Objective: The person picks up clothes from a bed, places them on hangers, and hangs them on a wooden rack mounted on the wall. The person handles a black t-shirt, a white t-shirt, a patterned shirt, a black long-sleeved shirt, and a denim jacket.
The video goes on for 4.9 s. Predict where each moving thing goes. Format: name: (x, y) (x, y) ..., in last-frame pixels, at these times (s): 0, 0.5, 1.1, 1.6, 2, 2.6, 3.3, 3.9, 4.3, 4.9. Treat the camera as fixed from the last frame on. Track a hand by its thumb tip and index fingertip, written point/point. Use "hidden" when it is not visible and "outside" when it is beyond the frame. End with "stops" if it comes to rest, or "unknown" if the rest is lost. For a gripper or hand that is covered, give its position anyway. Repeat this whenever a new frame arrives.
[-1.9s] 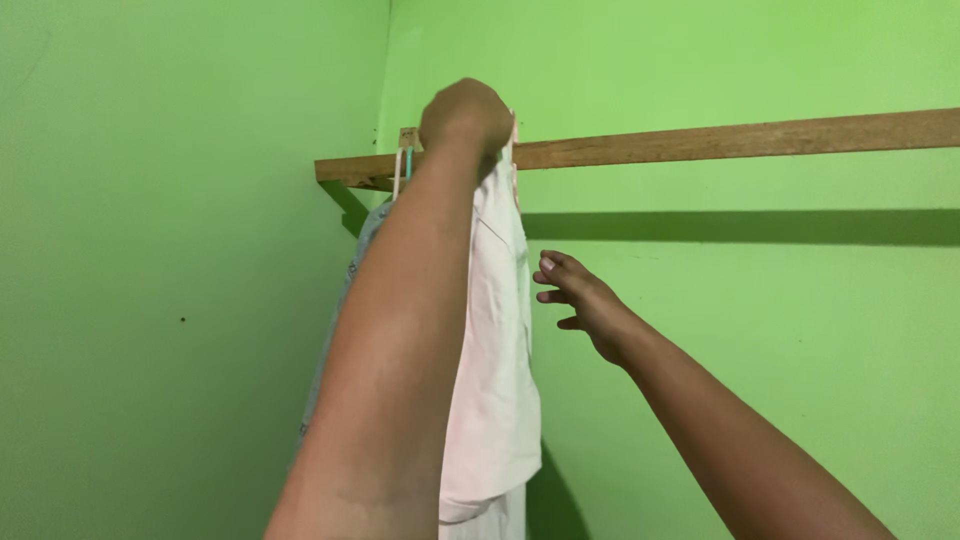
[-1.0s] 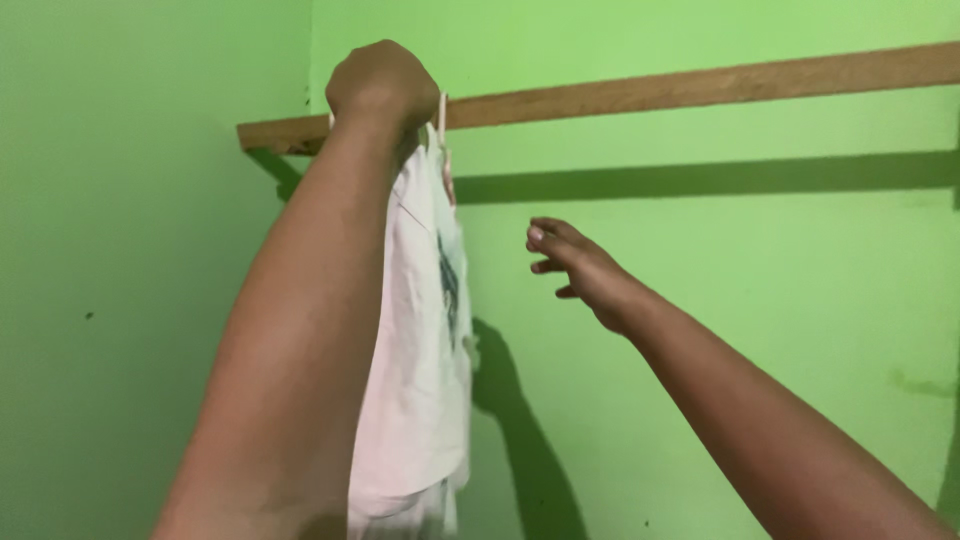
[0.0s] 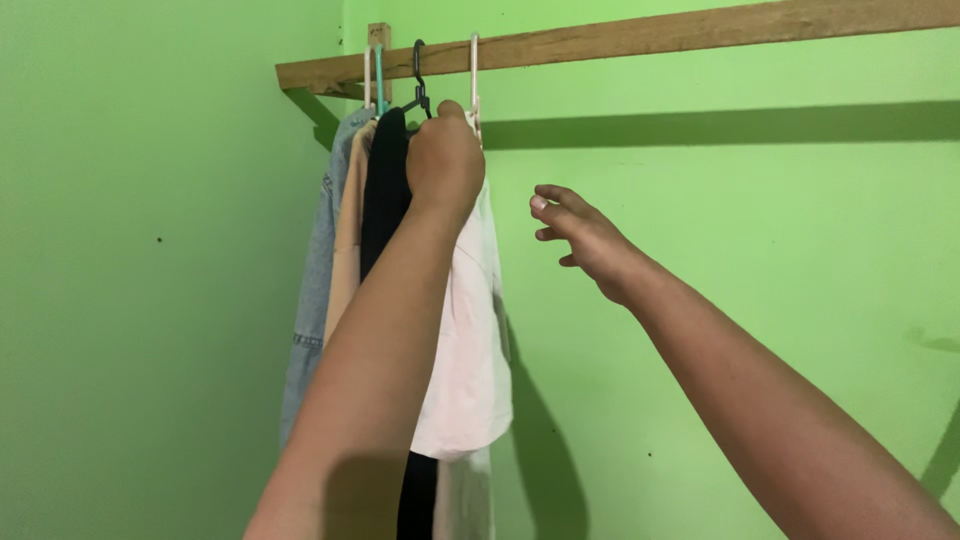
white t-shirt: (468, 345) (462, 359) (486, 378) (458, 401) (472, 404) hidden hidden hidden hidden hidden
left hand: (459, 126)/(457, 125) (454, 229)/(442, 214) (494, 411)/(472, 411) (420, 529)/(394, 517) outside unknown
right hand: (535, 203)/(541, 193) (530, 236)/(532, 222) (543, 344)/(540, 312) outside/(711, 487) outside unknown

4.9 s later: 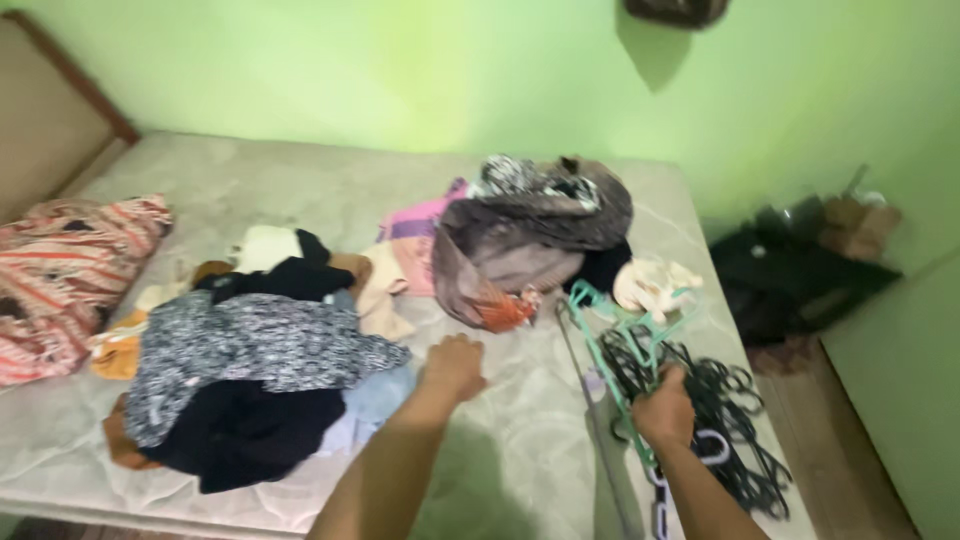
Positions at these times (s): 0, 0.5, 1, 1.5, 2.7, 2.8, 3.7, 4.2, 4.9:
mint green hanger: (622, 360) (524, 274) (219, 290) hidden hidden hidden hidden hidden (150, 119)
navy and white patterned garment: (255, 345) (336, 355) (342, 372) (366, 348) (333, 279) (328, 276) (345, 281) (413, 217) (424, 294)
left hand: (480, 381)/(474, 354) (318, 391)/(321, 350) (290, 309)/(278, 302) (242, 153)/(273, 128) outside/(197, 15) outside/(170, 13) outside (287, 239)/(278, 207) (296, 245)/(300, 227)
right hand: (643, 395)/(662, 373) (582, 329)/(589, 324) (420, 329)/(433, 334) (266, 228)/(315, 219) (347, 256)/(345, 219) (327, 305)/(313, 274) (260, 247)/(228, 243) (413, 0)/outside (419, 69)/(405, 76)

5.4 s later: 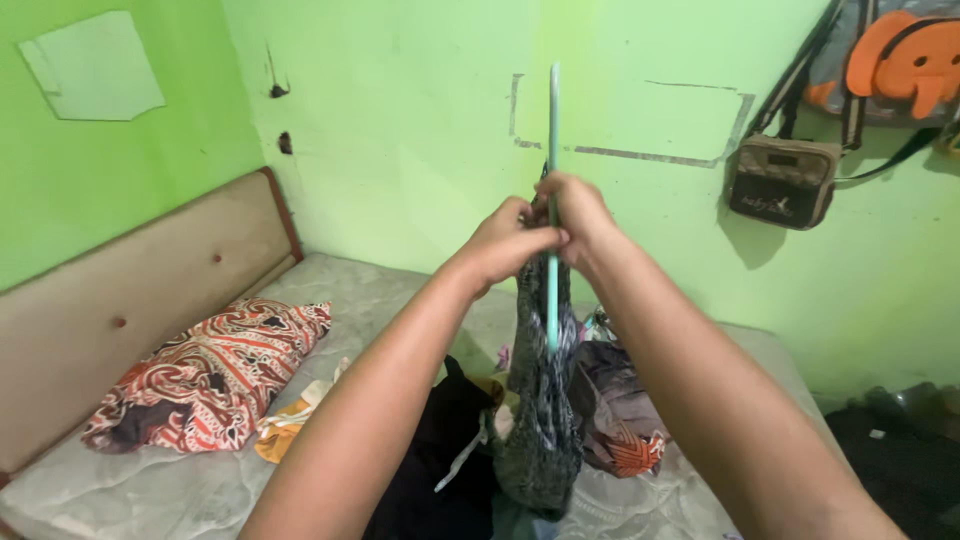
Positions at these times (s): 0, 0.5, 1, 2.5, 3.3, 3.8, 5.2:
mint green hanger: (552, 233) (331, 107) outside hidden hidden hidden hidden
navy and white patterned garment: (540, 375) (414, 354) (90, 420) hidden hidden hidden hidden
left hand: (557, 229)/(537, 220) (331, 70)/(344, 84) outside unknown
right hand: (543, 181)/(540, 188) (378, 77)/(360, 89) outside unknown

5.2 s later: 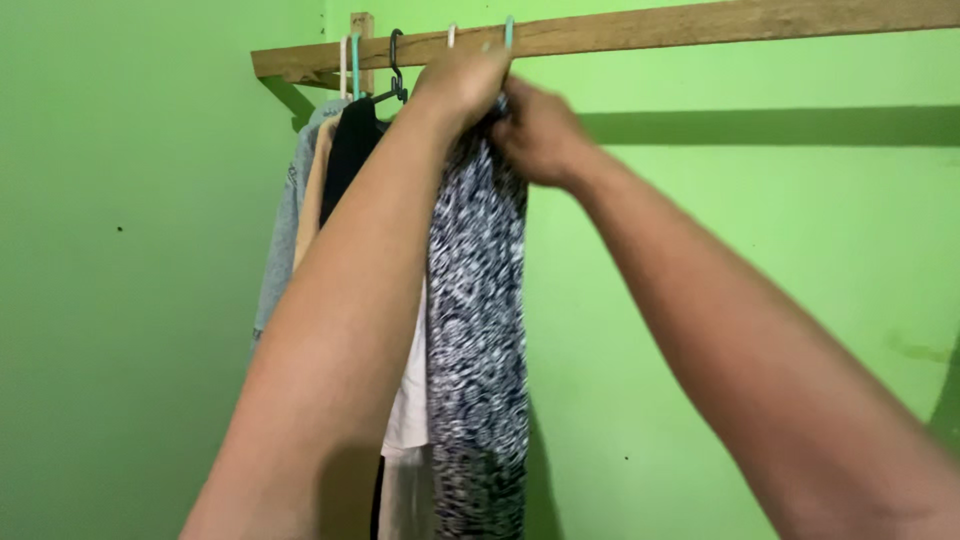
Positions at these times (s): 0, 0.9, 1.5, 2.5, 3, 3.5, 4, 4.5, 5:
mint green hanger: (504, 83) (479, 122) (479, 122) hidden hidden hidden hidden hidden hidden
navy and white patterned garment: (477, 322) (454, 384) (454, 384) hidden hidden hidden hidden hidden hidden
left hand: (506, 43)/(493, 68) (471, 114)/(431, 89) (652, 242)/(644, 147) unknown
right hand: (502, 129)/(494, 78) (519, 228)/(542, 154) (660, 260)/(698, 171) unknown

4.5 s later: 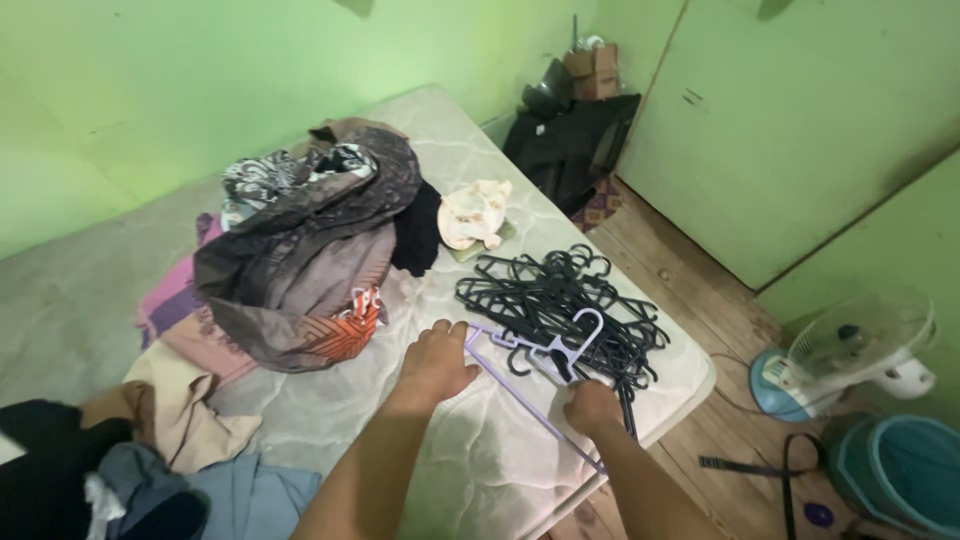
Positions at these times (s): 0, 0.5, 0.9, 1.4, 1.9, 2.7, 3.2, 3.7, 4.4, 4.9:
lavender hanger: (537, 375) (430, 210) (324, 187) (179, 254) outside (388, 157) outside outside outside outside
black long-sleeved shirt: (53, 472) (53, 472) (133, 493) (216, 455) (169, 398) (347, 376) (221, 337) outside (315, 252) (352, 263)
left hand: (478, 371)/(462, 328) (297, 353)/(274, 318) (155, 445)/(69, 429) (148, 393)/(133, 377) (106, 291)/(127, 276) (174, 433)/(81, 405) (235, 274)/(159, 231) unknown
right hand: (570, 406)/(571, 386) (461, 254)/(470, 240) (346, 255)/(351, 256) (220, 299)/(247, 307) (96, 208)/(113, 204) (397, 189)/(406, 189) outside/(110, 8) outside/(39, 205) outside outside

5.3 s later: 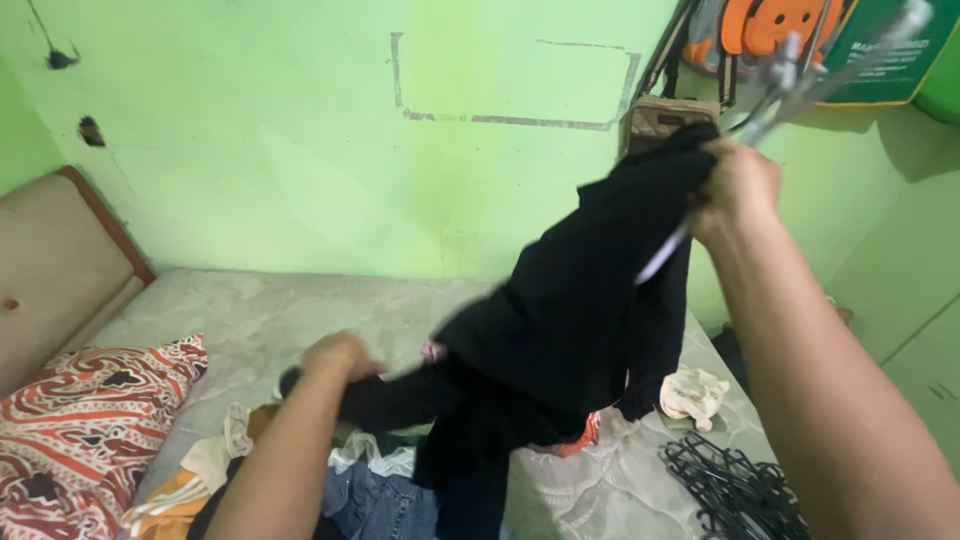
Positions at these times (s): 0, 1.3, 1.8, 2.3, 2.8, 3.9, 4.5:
lavender hanger: (742, 143) (751, 113) (547, 172) (524, 179) (449, 240) (458, 276) (429, 251)
black long-sleeved shirt: (555, 322) (435, 328) (454, 357) (410, 388) (383, 448) (408, 408) (353, 400)
left hand: (392, 365)/(364, 344) (205, 180)/(192, 169) (505, 376)/(508, 356) (398, 346)/(397, 337) (350, 269)/(352, 269) (417, 267)/(384, 256) (368, 222)/(346, 225)
right hand: (706, 142)/(707, 145) (733, 118)/(748, 108) (517, 80)/(530, 83) (500, 196)/(510, 200) (464, 289)/(450, 278) (465, 298)/(449, 295) (579, 213)/(567, 214)

